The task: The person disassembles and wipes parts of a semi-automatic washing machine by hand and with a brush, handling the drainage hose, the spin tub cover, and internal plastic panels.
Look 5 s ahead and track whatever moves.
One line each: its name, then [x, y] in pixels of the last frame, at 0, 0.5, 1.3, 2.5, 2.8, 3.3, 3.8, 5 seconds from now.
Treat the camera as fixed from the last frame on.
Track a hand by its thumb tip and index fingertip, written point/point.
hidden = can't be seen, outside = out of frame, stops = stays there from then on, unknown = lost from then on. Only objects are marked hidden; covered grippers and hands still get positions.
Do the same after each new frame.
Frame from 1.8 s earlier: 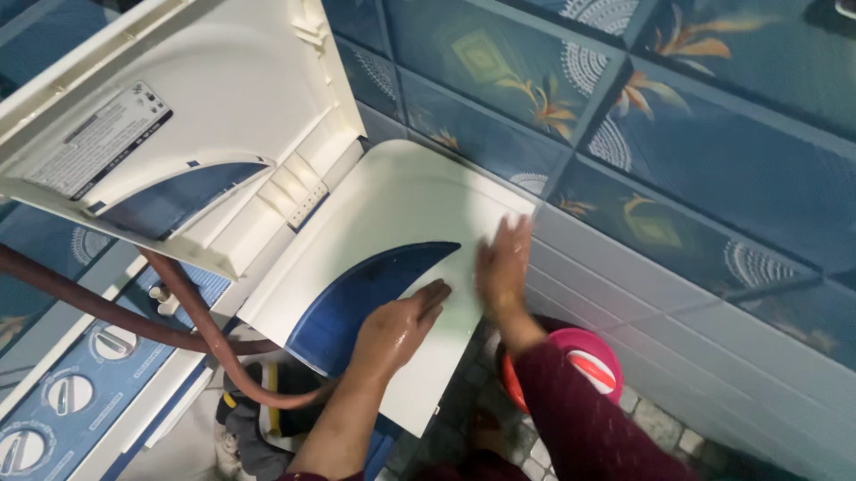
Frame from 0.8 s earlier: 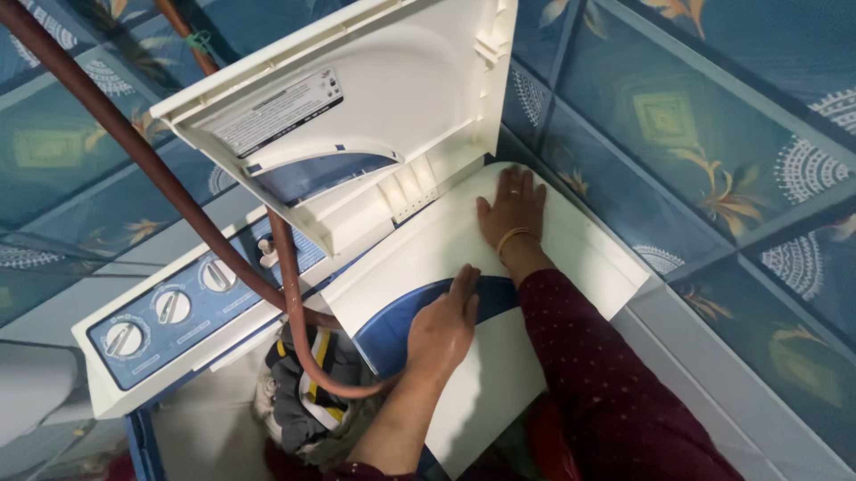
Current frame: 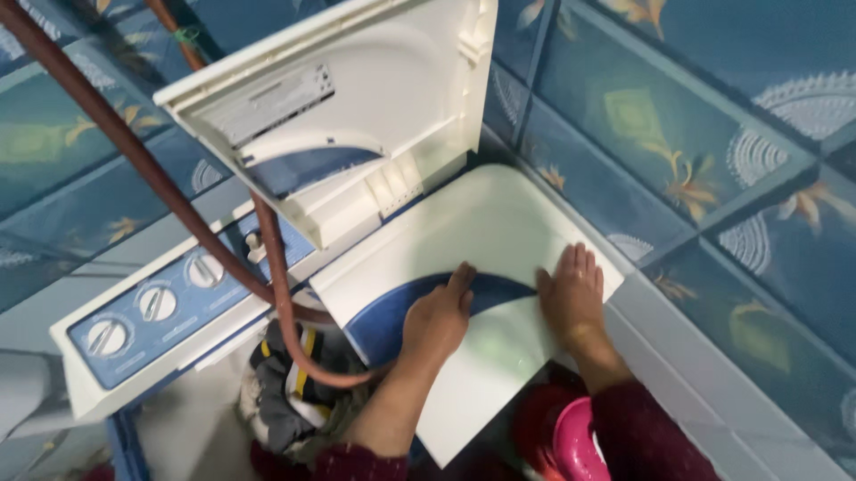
white washer lid with blue window: [475, 294] [475, 294] [467, 306] outside [605, 474] [522, 350] [480, 318] [480, 318]
reddish-brown rubber hose: [285, 314] [267, 334] [256, 335] [242, 420] [216, 451] [210, 356] [250, 298] [283, 266]
left hand: [468, 294]/[468, 266] [412, 350]/[411, 315] [417, 404]/[423, 370] outside outside/[512, 450] [389, 431]/[413, 376] [405, 330]/[420, 299] [504, 202]/[506, 190]
right hand: [539, 272]/[569, 243] [461, 273]/[479, 236] [536, 349]/[528, 339] outside [575, 389]/[604, 354] [438, 267]/[472, 251] [404, 355]/[400, 329] [490, 218]/[496, 200]

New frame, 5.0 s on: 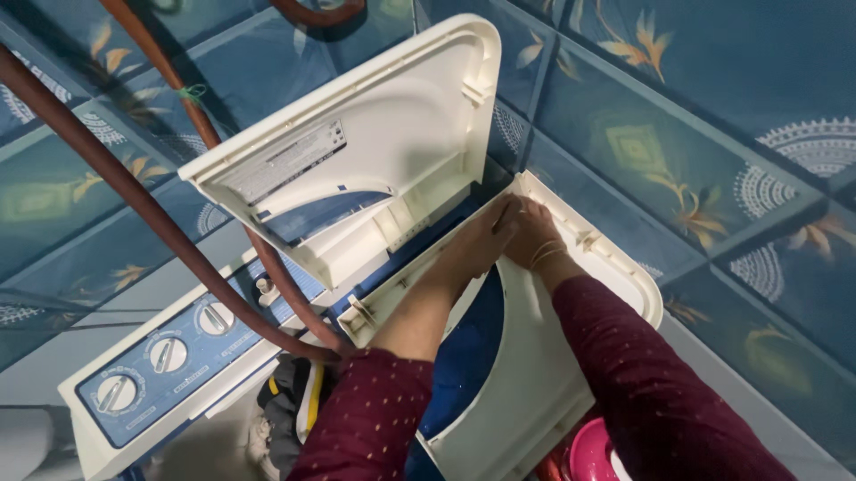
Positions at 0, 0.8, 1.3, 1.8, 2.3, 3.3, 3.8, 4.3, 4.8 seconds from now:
reddish-brown rubber hose: [294, 297] [278, 316] [261, 339] [265, 336] [314, 324] [335, 305] [336, 314] [321, 337] [287, 329]
left hand: [513, 222]/[513, 209] [376, 310]/[376, 292] [446, 392]/[453, 356] [493, 456]/[509, 424] [580, 338]/[589, 308] [560, 257]/[575, 244] [565, 366]/[581, 355] [490, 440]/[484, 431] [367, 381]/[378, 366]
right hand: [495, 236]/[500, 218] [395, 336]/[393, 295] [461, 359]/[448, 319] [522, 411]/[518, 360] [566, 342]/[575, 302] [564, 286]/[567, 257] [580, 381]/[572, 354] [509, 465]/[495, 441] [447, 465]/[443, 443]

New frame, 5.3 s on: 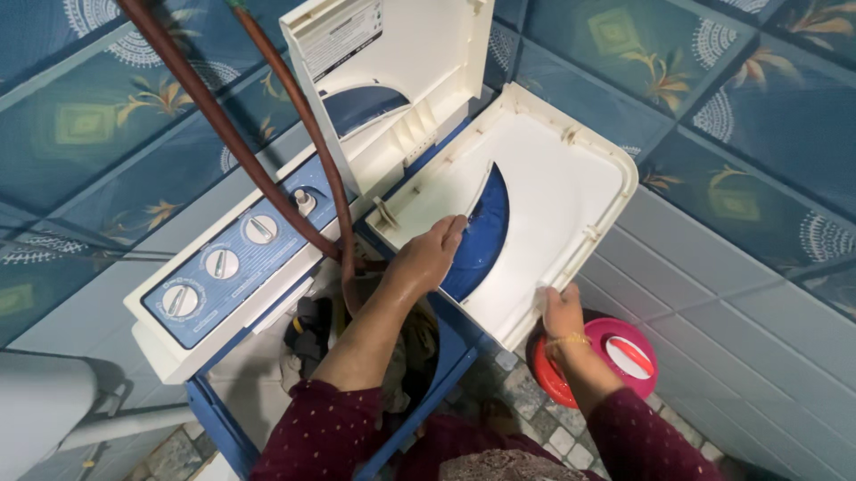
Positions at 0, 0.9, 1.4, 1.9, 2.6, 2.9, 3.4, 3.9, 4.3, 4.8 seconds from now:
white washer lid with blue window: [506, 214] [671, 220] [666, 132] [640, 148] [728, 202] [738, 219] [691, 319] [650, 341] [631, 353] [634, 353]
reddish-brown rubber hose: [345, 227] [336, 200] [355, 228] [363, 237] [375, 232] [383, 236] [391, 238] [420, 251] [436, 250] [435, 252]
left hand: [459, 229]/[457, 217] [462, 204]/[464, 201] [506, 231]/[506, 224] [514, 237]/[518, 228] [561, 238]/[551, 223] [555, 240]/[546, 222] [549, 259]/[550, 233] [539, 271]/[556, 241] [540, 264]/[548, 236] [537, 267]/[545, 237]
right hand: [548, 289]/[554, 289] [730, 193]/[736, 169] [695, 50]/outside [751, 128]/[728, 76] outside outside [822, 387]/[820, 357] [742, 358]/[730, 336] [729, 355]/[715, 336] [732, 351]/[726, 325]

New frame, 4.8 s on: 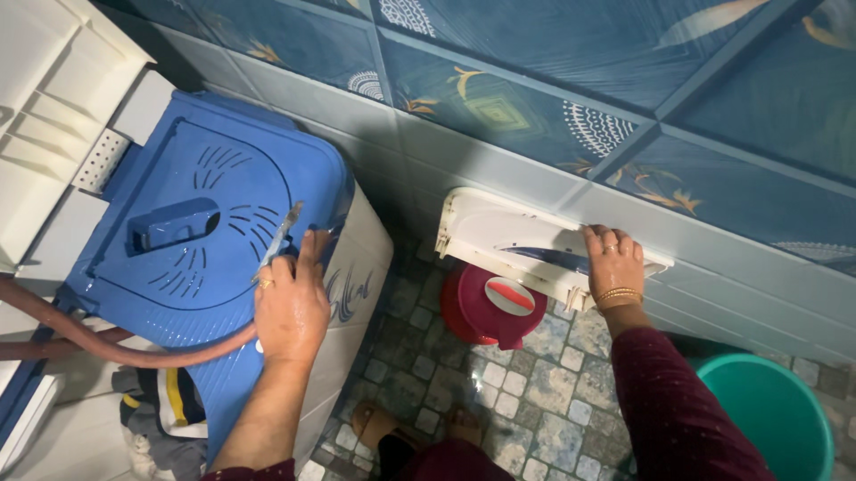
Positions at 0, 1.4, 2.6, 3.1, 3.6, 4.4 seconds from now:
reddish-brown rubber hose: [114, 353] [102, 371] [147, 325] [149, 306] [164, 302] [175, 309]
left hand: [317, 273]/[308, 233] [179, 227]/[201, 215] [271, 202]/[258, 170] [256, 146]/[237, 112] [264, 121]/[261, 115] [322, 272]/[311, 226]
right hand: [597, 252]/[585, 225] [187, 337]/[186, 273] [258, 219]/[261, 178] [254, 167]/[254, 134] [270, 147]/[274, 122] [342, 210]/[353, 184]

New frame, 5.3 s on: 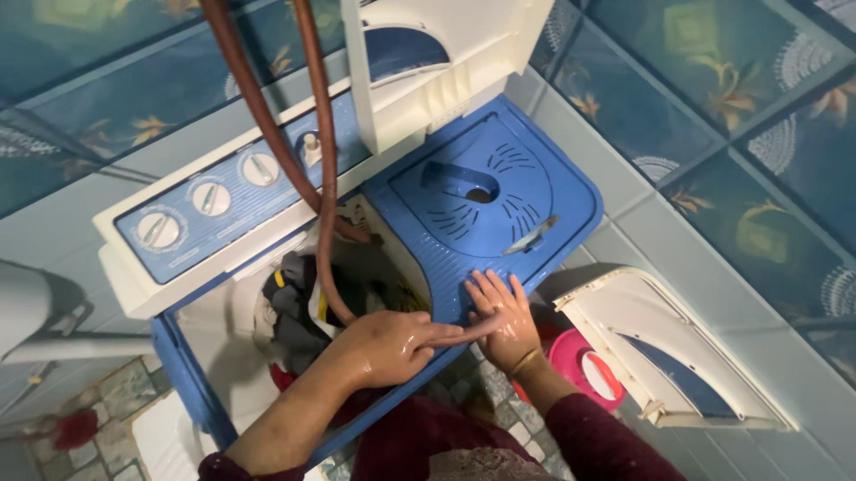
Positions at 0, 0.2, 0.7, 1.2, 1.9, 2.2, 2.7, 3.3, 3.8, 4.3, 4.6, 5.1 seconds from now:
reddish-brown rubber hose: [325, 254] [305, 252] [295, 239] [310, 229] [338, 211] [356, 201] [350, 193] [343, 205] [345, 220] [336, 209] [327, 205] [332, 190]
blue plastic spin tub cover: [475, 190] [475, 190] [475, 190] [475, 190] [475, 190] [475, 190] [475, 190] [475, 190] [475, 190] [470, 191] [475, 158] [442, 96]
left hand: [430, 350]/[460, 328] [402, 344]/[441, 316] [382, 283]/[386, 245] [422, 275]/[430, 242] [471, 260]/[481, 235] [498, 225]/[500, 194] [468, 187]/[460, 159] [442, 198]/[433, 170] [492, 257]/[502, 231] [487, 283]/[503, 256] [462, 248]/[478, 212] [436, 143]/[426, 106]
right hand: [474, 317]/[471, 282] [455, 296]/[455, 250] [400, 241]/[399, 203] [438, 214]/[449, 179] [466, 266]/[438, 230] [498, 188]/[504, 144] [439, 167]/[466, 129] [405, 205]/[401, 176] [498, 239]/[491, 199] [533, 257]/[527, 240] [527, 176]/[558, 154] [483, 78]/[469, 73]

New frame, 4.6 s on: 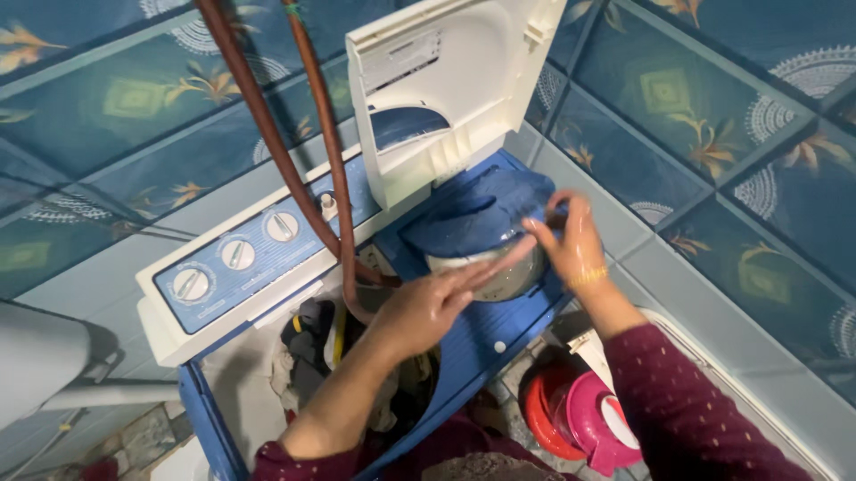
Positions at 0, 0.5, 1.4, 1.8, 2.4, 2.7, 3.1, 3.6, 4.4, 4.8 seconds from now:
reddish-brown rubber hose: [348, 261] [350, 244] [397, 229] [447, 248] [444, 253] [452, 251] [449, 264] [458, 277] [414, 267] [375, 294]
blue plastic spin tub cover: [479, 211] [447, 155] [463, 153] [461, 142] [458, 153] [468, 144] [466, 144] [464, 143] [462, 162] [462, 162]
left hand: [470, 295]/[484, 261] [443, 202]/[433, 171] [473, 183]/[480, 163] [471, 183]/[471, 137] [429, 214]/[431, 182] [469, 185]/[472, 157] [466, 174]/[476, 137] [449, 200]/[459, 165] [487, 262]/[484, 257] [488, 281]/[474, 256]
right hand: [527, 226]/[555, 205] [484, 140]/[471, 136] [489, 117]/[492, 135] [471, 132]/[475, 140] [491, 113]/[493, 133] [485, 125]/[488, 138] [517, 153]/[518, 163] [492, 172]/[487, 193] [490, 200]/[483, 216] [484, 199]/[481, 198]

